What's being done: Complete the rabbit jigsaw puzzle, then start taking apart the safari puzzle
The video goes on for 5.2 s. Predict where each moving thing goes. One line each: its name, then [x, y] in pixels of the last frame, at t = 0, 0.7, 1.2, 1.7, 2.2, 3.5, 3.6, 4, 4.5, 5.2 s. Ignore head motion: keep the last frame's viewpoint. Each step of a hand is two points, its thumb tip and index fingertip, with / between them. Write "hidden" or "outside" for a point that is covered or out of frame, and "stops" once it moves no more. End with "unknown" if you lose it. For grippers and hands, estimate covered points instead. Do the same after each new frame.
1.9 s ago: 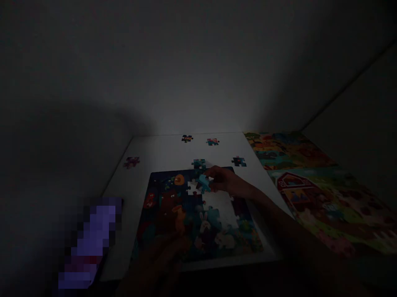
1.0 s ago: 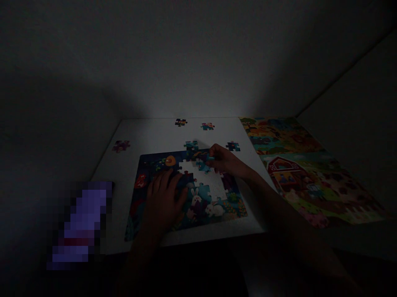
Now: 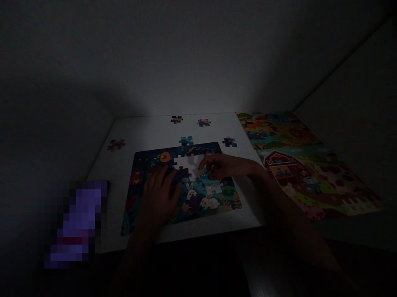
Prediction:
light blue puzzle piece: [208, 177] [211, 185] [212, 186] [213, 186] [212, 185] [208, 183] stops
right hand: [212, 179]/[201, 171] [216, 184]/[211, 181] [215, 184]/[209, 180] [216, 185]/[208, 180] [214, 184]/[209, 182] [203, 125]/[207, 120] [203, 126]/[206, 121] [205, 127]/[208, 124] [188, 147]/[186, 137] [185, 144]/[179, 134]

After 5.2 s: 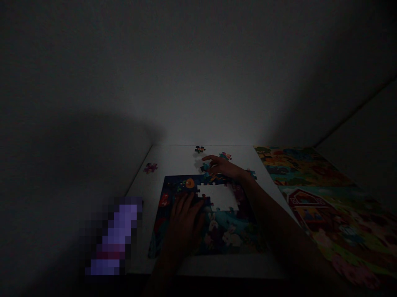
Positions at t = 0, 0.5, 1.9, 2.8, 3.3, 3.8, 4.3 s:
teal puzzle piece: [207, 167] [209, 181] [219, 204] stops
left hand: [201, 214]/[203, 201] [201, 214]/[203, 201] [201, 214]/[202, 202] [202, 214]/[202, 202] [203, 216]/[204, 203] [210, 223]/[214, 210] [207, 220]/[212, 210]
right hand: [209, 173]/[204, 163] [206, 186]/[206, 178] [222, 202]/[217, 193] [221, 203]/[216, 195] [219, 204]/[214, 199] [216, 200]/[214, 196] [240, 162]/[237, 160]

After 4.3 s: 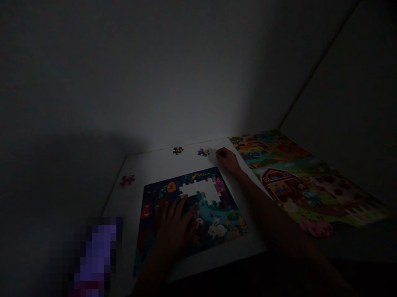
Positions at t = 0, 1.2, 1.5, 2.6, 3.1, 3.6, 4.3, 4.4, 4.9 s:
pink and blue puzzle piece: [204, 153] [216, 158] [212, 161] [210, 192] [212, 194] stops
right hand: [217, 156]/[214, 154] [214, 157]/[214, 153] [212, 158]/[217, 157] [208, 199]/[201, 197] [210, 198]/[206, 197] [213, 198]/[206, 197] [212, 199]/[206, 199] [212, 200]/[206, 198] [209, 194]/[206, 193]

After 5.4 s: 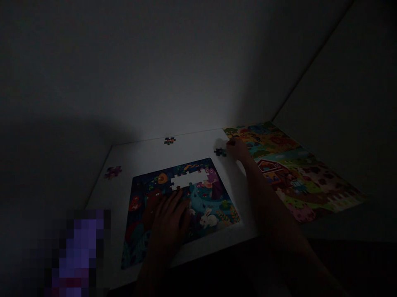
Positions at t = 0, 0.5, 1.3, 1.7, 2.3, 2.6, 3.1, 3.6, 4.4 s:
dark blue puzzle piece: [220, 152] [220, 153] [218, 150] [195, 154] [189, 158] [188, 160] [185, 169] [186, 177] [187, 177]
right hand: [228, 146]/[225, 146] [220, 155]/[222, 150] [217, 148]/[219, 148] [200, 152]/[202, 151] [194, 160]/[194, 154] [193, 163]/[189, 154] [191, 173]/[186, 166] [190, 178]/[185, 173] [191, 180]/[183, 174]

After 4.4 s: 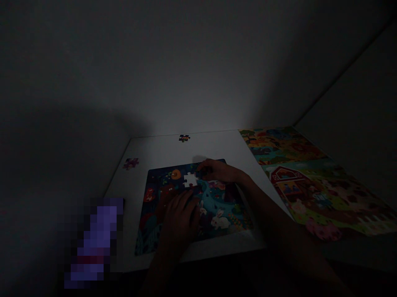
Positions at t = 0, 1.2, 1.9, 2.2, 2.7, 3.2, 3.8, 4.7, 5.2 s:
navy and orange puzzle piece: [184, 138] [184, 138] [184, 138] [184, 138] [182, 138] [194, 142] [201, 158] [196, 168] [189, 179]
left hand: [196, 208]/[199, 201] [196, 207]/[199, 200] [200, 210]/[200, 201] [202, 216]/[200, 202] [200, 218]/[202, 213] [198, 220]/[202, 213] stops
right hand: [204, 179]/[197, 172] [203, 175]/[199, 176] [201, 179]/[201, 173] [201, 174]/[204, 171] [180, 143]/[182, 141] [188, 146]/[196, 140] [199, 159]/[200, 153] [191, 172]/[190, 166] [189, 179]/[183, 176]

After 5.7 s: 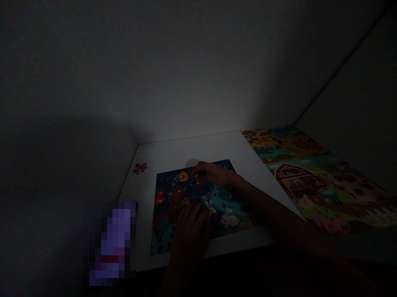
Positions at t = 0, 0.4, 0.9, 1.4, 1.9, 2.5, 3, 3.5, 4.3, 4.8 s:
pink and purple puzzle piece: [140, 167] [140, 167] [140, 167] [140, 167] [140, 167] [140, 167] [140, 167] [144, 167] [221, 173] [220, 172]
left hand: [206, 218]/[210, 211] [205, 218]/[210, 211] [205, 218]/[210, 211] [206, 218]/[210, 211] [205, 218]/[210, 212] [208, 217]/[210, 210] [210, 218]/[209, 203] [211, 215]/[210, 198] [212, 193]/[210, 188] [217, 176]/[220, 167]
right hand: [197, 180]/[191, 178] [197, 181]/[192, 180] [199, 180]/[194, 181] [200, 183]/[194, 185] [198, 181]/[195, 186] [202, 196]/[195, 191] [146, 174]/[150, 170] [144, 171]/[150, 164] [224, 173]/[217, 169] [225, 175]/[220, 171]

